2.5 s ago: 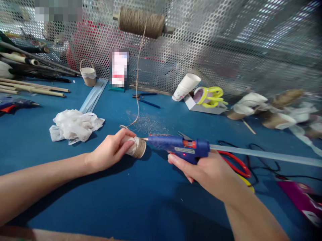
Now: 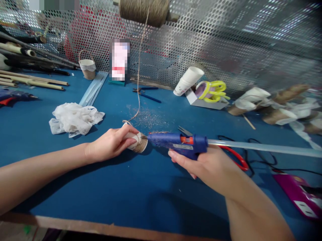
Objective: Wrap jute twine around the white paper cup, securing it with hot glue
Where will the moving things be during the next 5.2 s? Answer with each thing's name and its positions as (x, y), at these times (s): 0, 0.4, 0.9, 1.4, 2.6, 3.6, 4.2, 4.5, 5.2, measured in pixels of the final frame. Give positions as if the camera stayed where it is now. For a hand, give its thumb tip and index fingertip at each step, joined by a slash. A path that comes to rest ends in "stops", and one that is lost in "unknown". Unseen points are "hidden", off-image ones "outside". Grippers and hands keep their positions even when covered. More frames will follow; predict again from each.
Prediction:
blue hot glue gun: hidden (178, 140) (179, 140) (175, 136) (178, 146) (179, 139) (175, 135) (181, 128) (182, 113)

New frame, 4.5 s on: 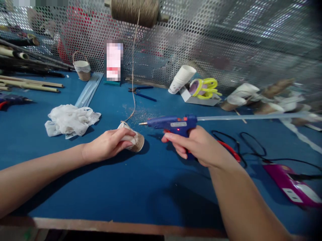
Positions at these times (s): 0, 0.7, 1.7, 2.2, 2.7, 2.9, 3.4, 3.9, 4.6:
white paper cup partly wrapped in twine: (132, 139) (133, 139) (138, 150) (139, 152) (140, 153) (140, 153) (139, 153) (132, 136) (133, 138)
blue hot glue gun: (175, 125) (177, 111) (179, 113) stops
jute twine strand: (133, 86) (133, 86) (132, 91) (138, 92) (139, 90) (137, 90) (137, 88) (133, 80) (133, 80)
left hand: (131, 141)/(134, 137) (132, 142)/(135, 137) (134, 150)/(142, 135) (135, 150)/(140, 135) (134, 154)/(143, 140) (134, 155)/(143, 141) (135, 160)/(146, 145) (129, 135)/(132, 122) (132, 133)/(136, 127)
right hand: (164, 134)/(168, 142) (175, 110)/(180, 118) (143, 125)/(147, 126) (146, 126)/(147, 123) (142, 130)/(144, 128) (141, 131)/(142, 129) (137, 135)/(139, 133) (148, 122)/(143, 125) (140, 148)/(142, 132)

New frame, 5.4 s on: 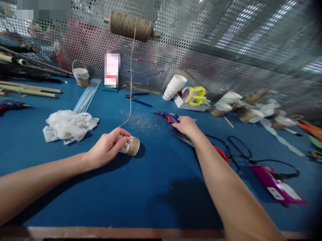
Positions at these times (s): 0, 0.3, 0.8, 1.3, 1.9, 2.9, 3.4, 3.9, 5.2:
blue hot glue gun: (171, 118) (178, 110) (176, 134) (174, 147) (168, 149) (167, 152) (168, 151) (169, 147) (168, 143)
right hand: (174, 124)/(174, 123) (173, 122)/(175, 119) (167, 148)/(167, 152) (163, 153)/(166, 161) (161, 152)/(159, 161) (162, 155)/(160, 161) (161, 156)/(160, 160) (171, 151)/(159, 158) (165, 154)/(160, 156)

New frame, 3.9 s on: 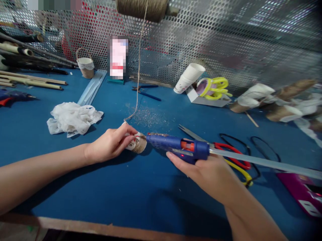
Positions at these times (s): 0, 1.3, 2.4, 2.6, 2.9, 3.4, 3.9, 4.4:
right hand: (183, 153)/(167, 158) (175, 154)/(168, 155) (177, 153)/(172, 162) (176, 154)/(173, 163) (177, 154)/(172, 161) (174, 155)/(176, 168) (173, 155)/(183, 171) (174, 156)/(175, 166)

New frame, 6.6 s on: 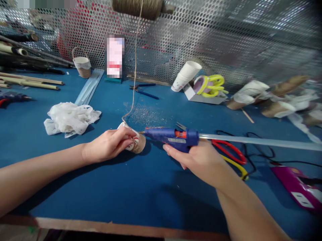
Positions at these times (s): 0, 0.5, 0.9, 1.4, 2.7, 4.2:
white paper cup partly wrapped in twine: (133, 141) (133, 140) (133, 140) (133, 139) (133, 139) (139, 150)
blue hot glue gun: (175, 138) (176, 140) (178, 142) hidden (185, 108) (180, 114)
jute twine strand: (135, 83) (135, 83) (135, 83) (135, 83) (135, 83) (141, 88)
left hand: (131, 139)/(135, 138) (131, 139)/(135, 137) (131, 138)/(134, 136) (131, 135)/(132, 133) (128, 134)/(132, 132) (136, 145)/(141, 136)
right hand: (164, 145)/(180, 163) (166, 147)/(192, 168) (170, 148)/(184, 165) unknown

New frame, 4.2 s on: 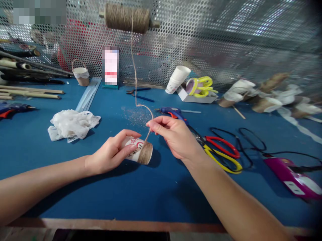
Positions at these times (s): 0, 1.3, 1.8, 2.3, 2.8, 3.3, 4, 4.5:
white paper cup partly wrapped in twine: (138, 150) (138, 152) (138, 152) (134, 138) (132, 137) (132, 139) stops
jute twine strand: (136, 94) (132, 92) (133, 91) (131, 87) stops
left hand: (135, 145)/(139, 137) (132, 155)/(141, 146) (133, 157)/(142, 148) (130, 142)/(135, 130) (130, 135)/(134, 129) (132, 137)/(136, 131) (131, 139)/(136, 131) (131, 140)/(137, 130)
right hand: (146, 123)/(148, 125) (138, 132)/(142, 137) (135, 134)/(139, 138) (142, 137)/(139, 132) (138, 137)/(140, 132) (138, 143)/(138, 132) (136, 145)/(138, 133) (153, 123)/(150, 130)

